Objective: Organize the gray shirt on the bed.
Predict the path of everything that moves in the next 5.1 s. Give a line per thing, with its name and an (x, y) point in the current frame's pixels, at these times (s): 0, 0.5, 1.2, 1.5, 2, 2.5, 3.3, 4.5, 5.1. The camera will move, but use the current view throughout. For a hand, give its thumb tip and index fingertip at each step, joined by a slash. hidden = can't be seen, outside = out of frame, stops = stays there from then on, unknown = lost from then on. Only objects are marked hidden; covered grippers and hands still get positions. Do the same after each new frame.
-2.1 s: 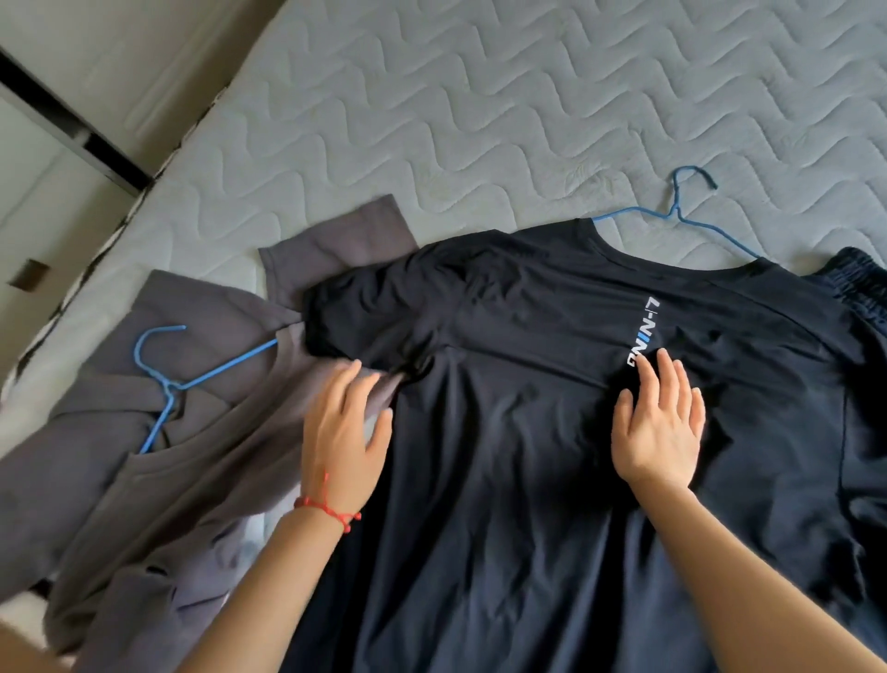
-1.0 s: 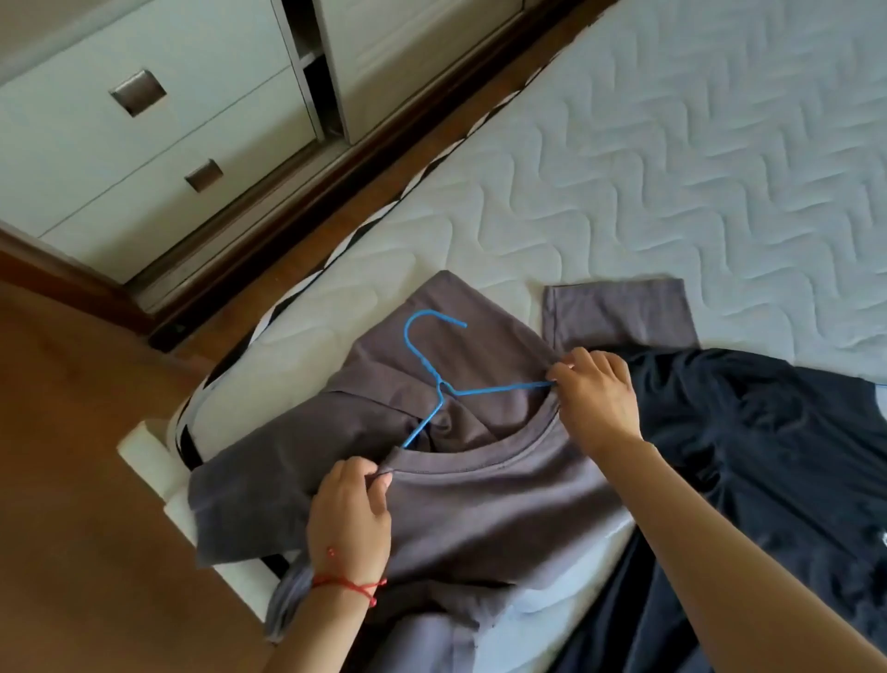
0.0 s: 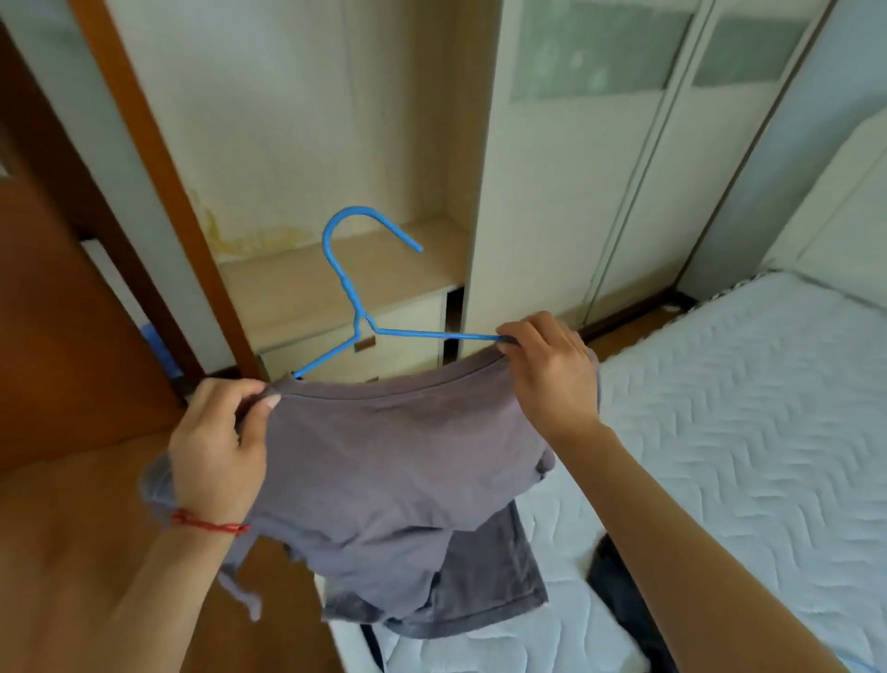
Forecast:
gray T-shirt on a blue hanger: (395, 500) (63, 465) hidden hidden hidden hidden (457, 575) (545, 563) (537, 570)
left hand: (269, 394)/(263, 391) outside outside outside unknown
right hand: (508, 336)/(502, 333) outside unknown

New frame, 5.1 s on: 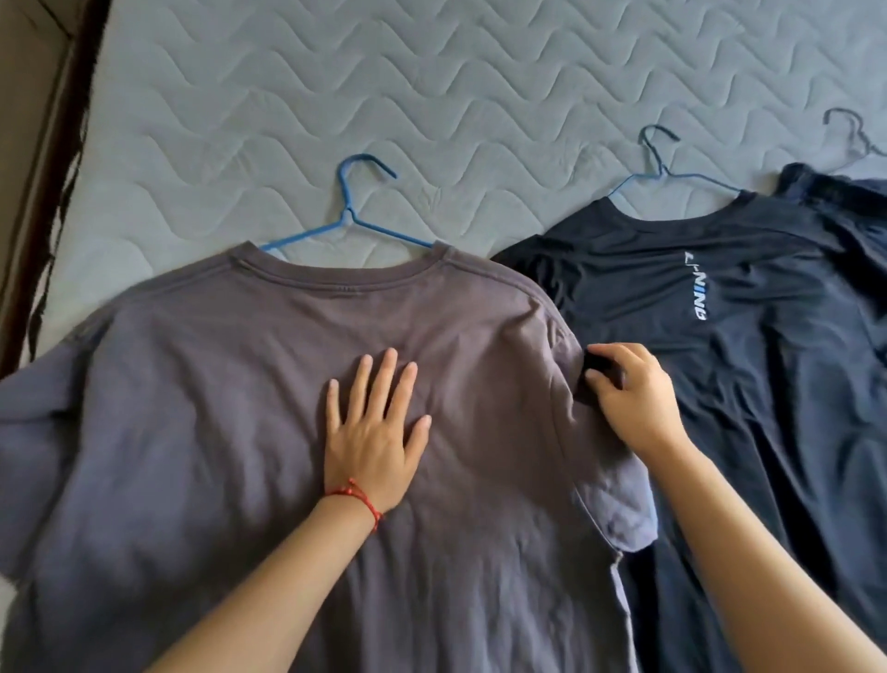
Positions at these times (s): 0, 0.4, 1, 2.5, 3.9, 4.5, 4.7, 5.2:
gray T-shirt on a blue hanger: (340, 486) (339, 490) (340, 496) (337, 517) (348, 479) (351, 480) (329, 489) (320, 495)
left hand: (422, 421)/(408, 371) (419, 418)/(405, 368) (418, 417)/(405, 367) (417, 417)/(403, 367) outside outside outside outside
right hand: (592, 372)/(586, 348) (613, 385)/(620, 388) (711, 416)/(747, 409) (614, 452)/(631, 420) (280, 465)/(303, 413) stops

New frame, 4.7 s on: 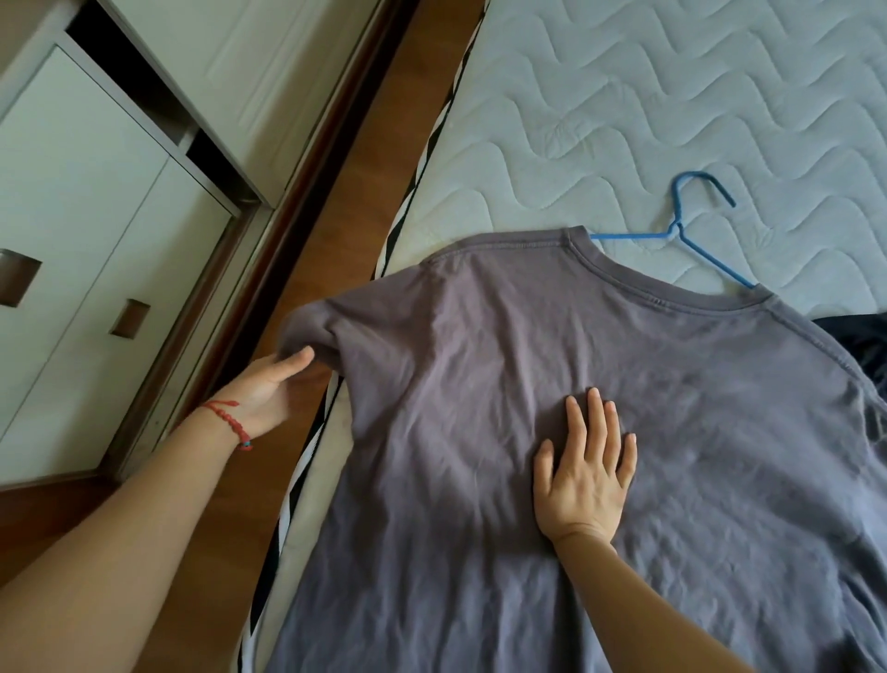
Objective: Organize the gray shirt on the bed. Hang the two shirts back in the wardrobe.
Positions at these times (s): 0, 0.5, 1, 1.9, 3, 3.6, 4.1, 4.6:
gray T-shirt on a blue hanger: (596, 479) (586, 480) (582, 489) (584, 506) (596, 441) (750, 486) (733, 468) (806, 533)
black Li-Ning T-shirt on a blue hanger: (862, 344) (862, 344) (862, 344) (862, 344) (862, 344) (862, 344) outside outside
left hand: (327, 353)/(344, 352) (243, 299)/(248, 326) (256, 374)/(262, 366) (472, 443)/(430, 398) (674, 235)/(660, 232) (808, 250)/(795, 251) (773, 257)/(763, 255) (871, 259)/(853, 263)
right hand: (550, 437)/(575, 399) (550, 437)/(575, 398) (549, 438)/(574, 400) (732, 480)/(758, 444) (714, 473)/(746, 431) outside outside outside

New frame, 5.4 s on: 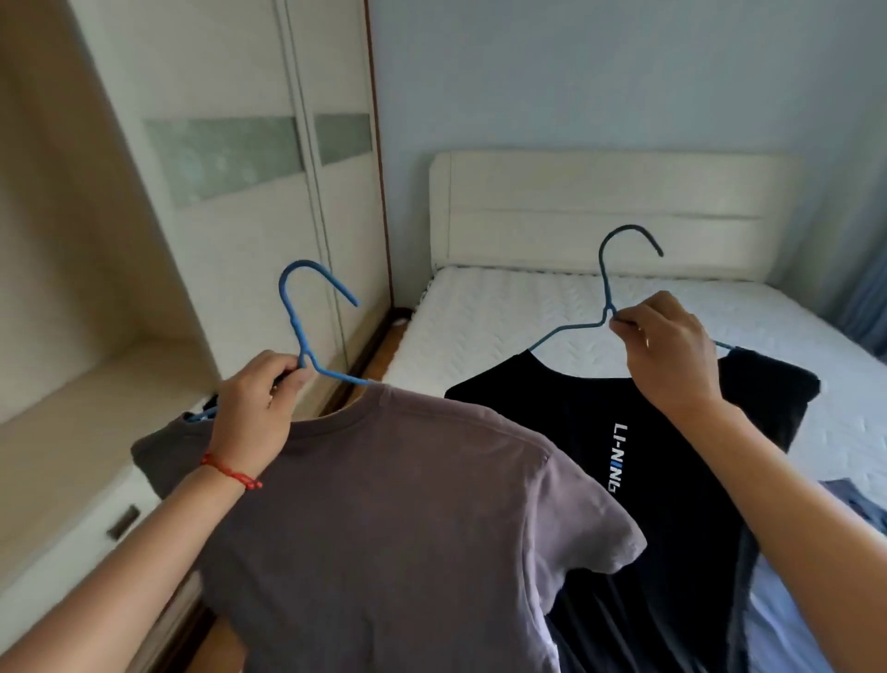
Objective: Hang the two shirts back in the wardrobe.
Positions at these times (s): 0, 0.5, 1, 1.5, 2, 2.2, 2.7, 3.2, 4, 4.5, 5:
gray T-shirt on a blue hanger: (374, 555) outside outside outside outside outside outside outside outside outside outside
black Li-Ning T-shirt on a blue hanger: (651, 534) (497, 380) (249, 220) outside outside outside outside outside (5, 115) outside outside
left hand: (306, 367)/(307, 371) outside outside outside outside outside outside outside outside outside outside
right hand: (618, 321)/(616, 322) (398, 98)/(400, 106) outside outside outside outside outside outside outside outside outside

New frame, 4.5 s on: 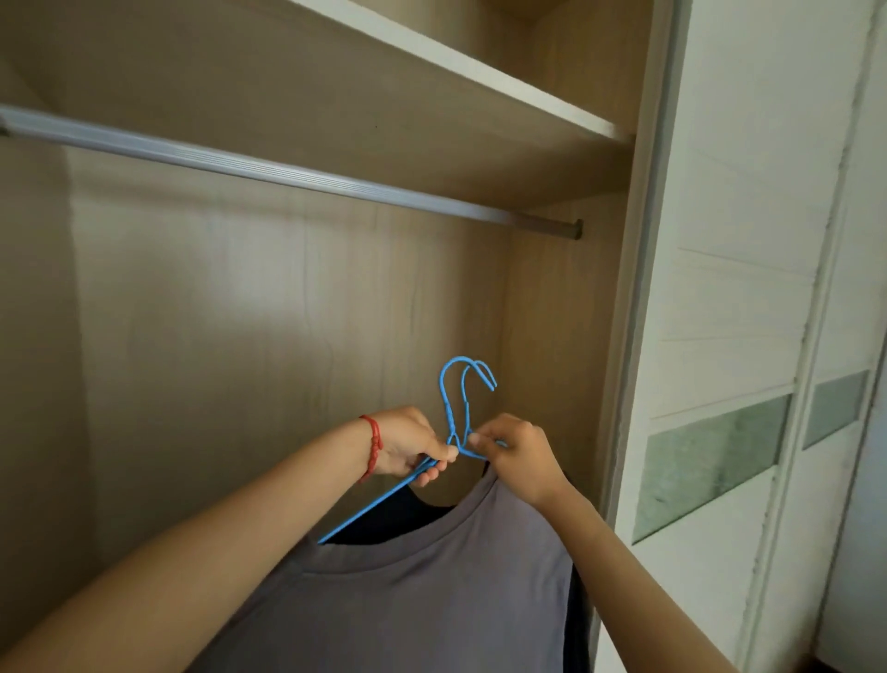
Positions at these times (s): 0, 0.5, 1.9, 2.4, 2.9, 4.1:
gray T-shirt on a blue hanger: (423, 611) (448, 544) (524, 352) (515, 362) (512, 366) (532, 394)
black Li-Ning T-shirt on a blue hanger: (395, 520) (408, 545) (455, 353) (442, 360) (440, 359) (449, 393)
left hand: (453, 455)/(449, 464) (460, 386)/(463, 386) (475, 229)/(475, 236) (470, 250)/(470, 256) (472, 249)/(472, 256) (462, 258)/(461, 281)
right hand: (470, 434)/(471, 442) (450, 390)/(459, 408) (505, 248)/(510, 256) (504, 268)/(506, 273) (521, 269)/(521, 277) (513, 285)/(510, 279)

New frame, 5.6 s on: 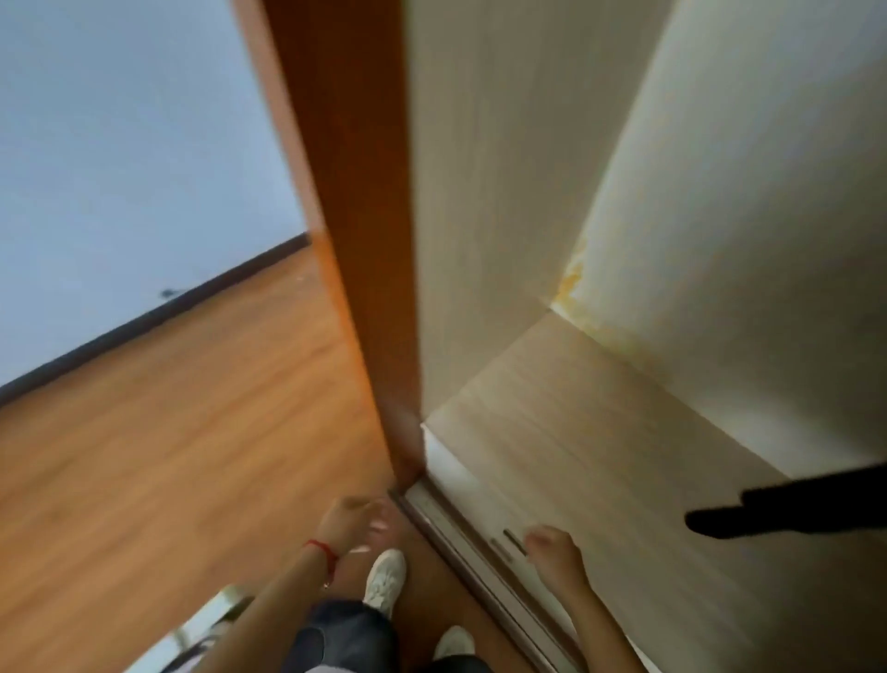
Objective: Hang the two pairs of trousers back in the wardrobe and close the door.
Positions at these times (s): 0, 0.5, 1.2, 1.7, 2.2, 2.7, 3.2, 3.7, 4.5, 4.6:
left hand: (376, 506)/(384, 518) (241, 535)/(246, 542) (98, 461)/(108, 459) (6, 551)/(22, 542) outside outside outside unknown
right hand: (528, 540)/(526, 551) (371, 483)/(367, 493) (251, 388)/(259, 392) (124, 365)/(133, 373) outside outside outside unknown

